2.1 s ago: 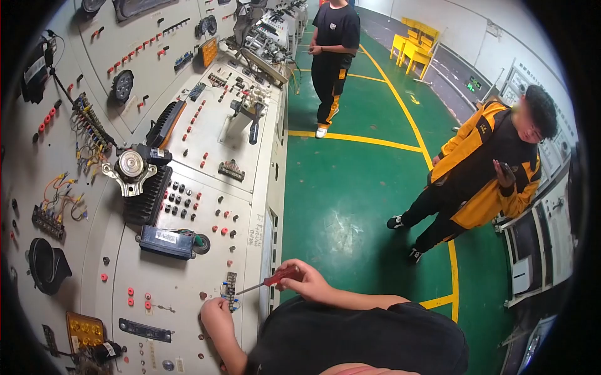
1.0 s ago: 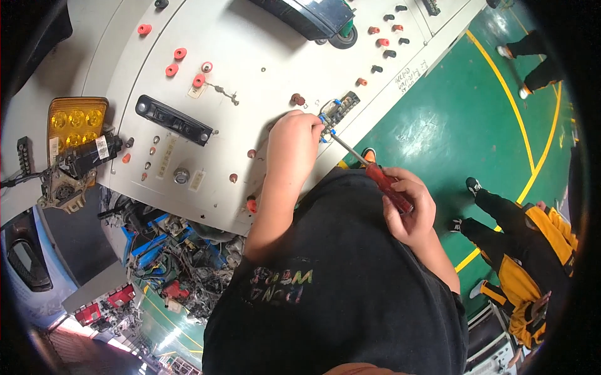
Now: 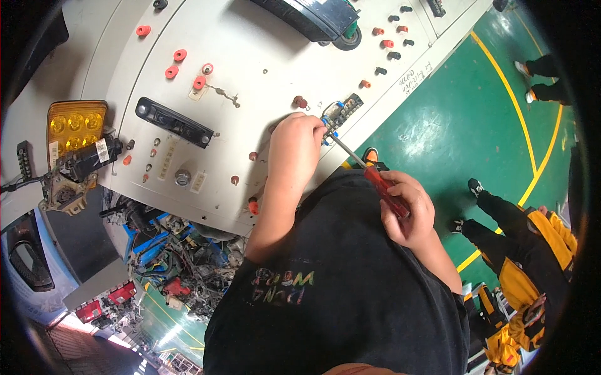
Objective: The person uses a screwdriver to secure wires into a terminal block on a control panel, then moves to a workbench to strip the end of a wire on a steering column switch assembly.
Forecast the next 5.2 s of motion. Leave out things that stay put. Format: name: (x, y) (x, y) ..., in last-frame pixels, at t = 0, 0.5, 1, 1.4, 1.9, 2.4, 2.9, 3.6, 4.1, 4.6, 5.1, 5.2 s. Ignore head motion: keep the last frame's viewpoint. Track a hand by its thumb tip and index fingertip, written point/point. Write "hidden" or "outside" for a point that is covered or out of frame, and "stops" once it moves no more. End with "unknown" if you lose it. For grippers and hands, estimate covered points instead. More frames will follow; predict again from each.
red-handled screwdriver: (372, 174) (371, 167) (365, 166) stops
right hand: (383, 201)/(392, 188) (378, 191)/(393, 173) (376, 197)/(388, 171) (369, 193)/(385, 169) (373, 192)/(386, 169) (379, 187)/(392, 165) (375, 186)/(393, 164) (376, 185)/(388, 163) (379, 187)/(392, 163) (378, 190)/(390, 172) (368, 185)/(381, 164) (371, 187)/(382, 166)

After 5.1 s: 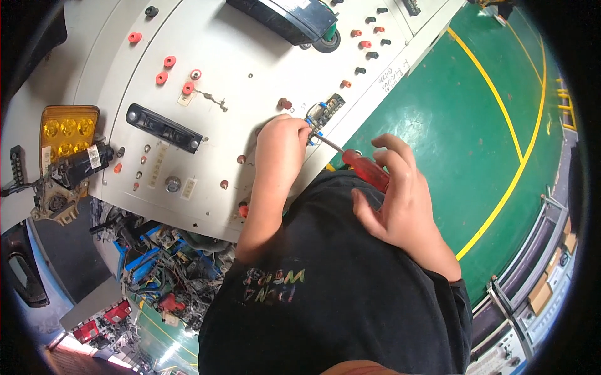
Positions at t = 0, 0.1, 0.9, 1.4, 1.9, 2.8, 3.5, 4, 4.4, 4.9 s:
red-handled screwdriver: (353, 158) (352, 157) (352, 158) (349, 158) (359, 154) (355, 159) (344, 149) (349, 164) (351, 157) (360, 165)
left hand: (306, 130)/(303, 127) (306, 130)/(303, 128) (305, 132)/(302, 130) (301, 131)/(296, 131) (295, 131)/(291, 131) (308, 127)/(305, 128) (300, 127)/(297, 125) (299, 135)/(292, 139) (309, 128)/(306, 127) (306, 131)/(302, 129)
right hand: (355, 177)/(365, 154) (358, 179)/(366, 157) (364, 176)/(367, 151) (351, 170)/(367, 166) (356, 166)/(376, 153) (355, 174)/(374, 170) (347, 163)/(356, 149) (347, 184)/(353, 168) (355, 177)/(373, 168) (366, 188)/(384, 170)

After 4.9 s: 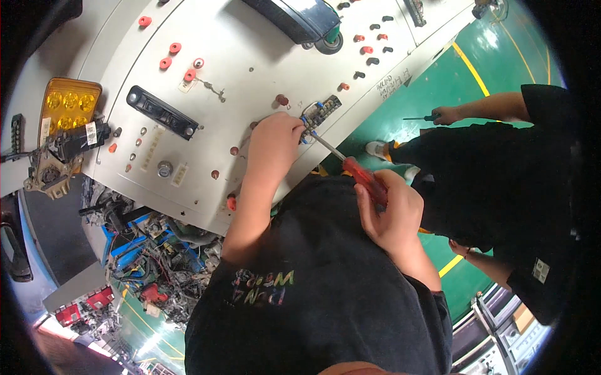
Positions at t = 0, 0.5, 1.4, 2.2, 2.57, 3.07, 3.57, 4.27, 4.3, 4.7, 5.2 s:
red-handled screwdriver: (351, 165) (347, 157) (342, 154) (348, 155) (342, 151) (336, 155) (339, 155) (342, 145) (338, 145) (337, 146) (347, 154)
left hand: (301, 129)/(298, 126) (299, 130)/(299, 125) (307, 136)/(305, 130) (308, 144)/(305, 128) (308, 144)/(305, 128) (298, 145)/(298, 129) (301, 145)/(300, 128) (305, 148)/(303, 127) stops
right hand: (355, 188)/(374, 172) (353, 178)/(371, 163) (354, 176)/(371, 156) (362, 184)/(378, 158) (352, 177)/(368, 156) (342, 185)/(357, 155) (347, 178)/(359, 153) (342, 165)/(358, 153) (344, 165)/(360, 153) (348, 167)/(364, 142) (360, 178)/(375, 163)

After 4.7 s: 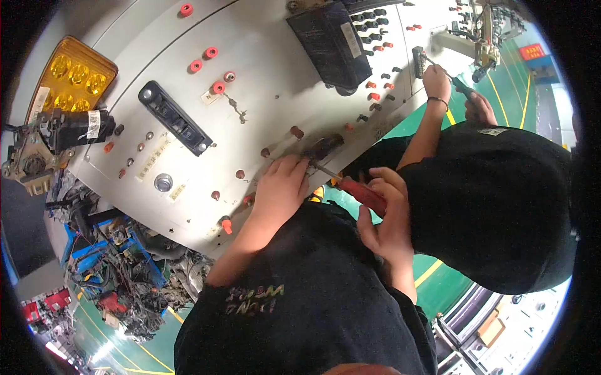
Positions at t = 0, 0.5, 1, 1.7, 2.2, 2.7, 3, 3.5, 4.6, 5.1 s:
red-handled screwdriver: (347, 184) (351, 191) (360, 186) (345, 190) (346, 183) (344, 191) (340, 190) (339, 190) (339, 190) (336, 194)
right hand: (353, 203)/(373, 184) (359, 212)/(376, 201) (373, 205)/(383, 184) (348, 211)/(372, 193) (345, 200)/(359, 189) (345, 212)/(351, 200) (344, 210)/(354, 193) (341, 212)/(350, 195) (346, 215)/(352, 192) (337, 218)/(347, 197)

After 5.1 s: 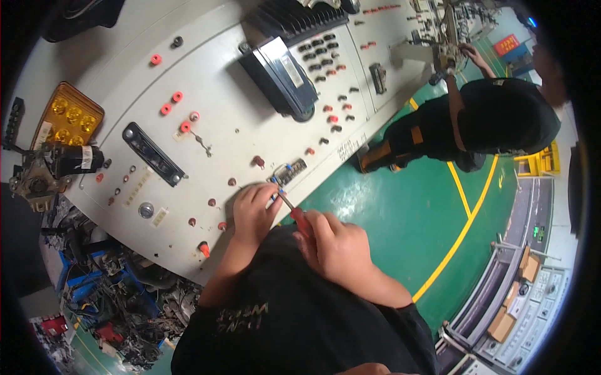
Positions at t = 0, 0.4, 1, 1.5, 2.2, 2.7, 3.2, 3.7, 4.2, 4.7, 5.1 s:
red-handled screwdriver: (298, 215) (302, 209) (304, 209) (308, 210) (306, 212) (316, 205) (313, 210) (310, 209) (309, 203) (302, 212) (302, 211)
left hand: (277, 195)/(275, 187) (278, 194)/(276, 189) (265, 201)/(263, 192) (266, 205)/(262, 191) (265, 199)/(263, 194) (255, 228)/(254, 225) (256, 225)/(252, 219) (248, 217)/(248, 209) (213, 213)/(211, 207) (263, 194)/(270, 185) (263, 194)/(264, 180)
right hand: (302, 237)/(308, 217) (309, 232)/(310, 215) (310, 229)/(322, 211) (315, 231)/(328, 208) (319, 234)/(327, 216) (326, 224)/(344, 214) (327, 233)/(330, 217) (321, 233)/(332, 210) (321, 223)/(329, 206) (310, 229)/(312, 217) (309, 228)/(312, 217)

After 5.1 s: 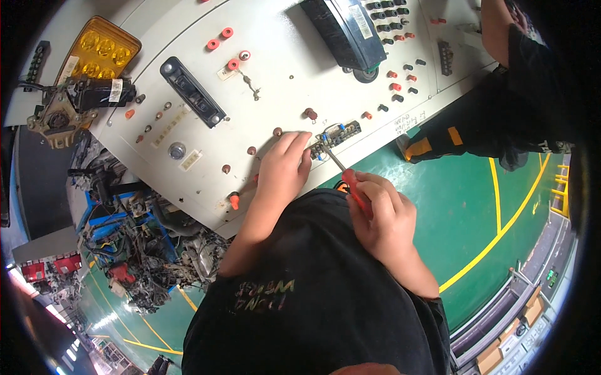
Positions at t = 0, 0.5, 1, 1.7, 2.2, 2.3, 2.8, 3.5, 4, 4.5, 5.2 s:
red-handled screwdriver: (349, 176) (349, 174) (347, 174) (349, 174) (345, 180) (345, 177) (353, 181) (378, 187) (376, 180) (373, 175) (376, 172)
left hand: (308, 151)/(312, 136) (313, 156)/(316, 143) (308, 164)/(311, 148) (240, 163)/(242, 157) (227, 148)/(228, 143) (226, 149)/(228, 143) (223, 150)/(225, 145) (217, 153)/(220, 147) (223, 154)/(224, 147) (226, 149)/(228, 144) (232, 149)/(234, 145)
right hand: (352, 197)/(360, 184) (349, 192)/(362, 181) (349, 192)/(364, 181) (350, 197)/(368, 182) (354, 208)/(360, 190) (355, 205)/(363, 186) (356, 206)/(374, 192) (391, 205)/(406, 198) (386, 197)/(401, 188) (378, 191)/(404, 184) (389, 189)/(412, 179)

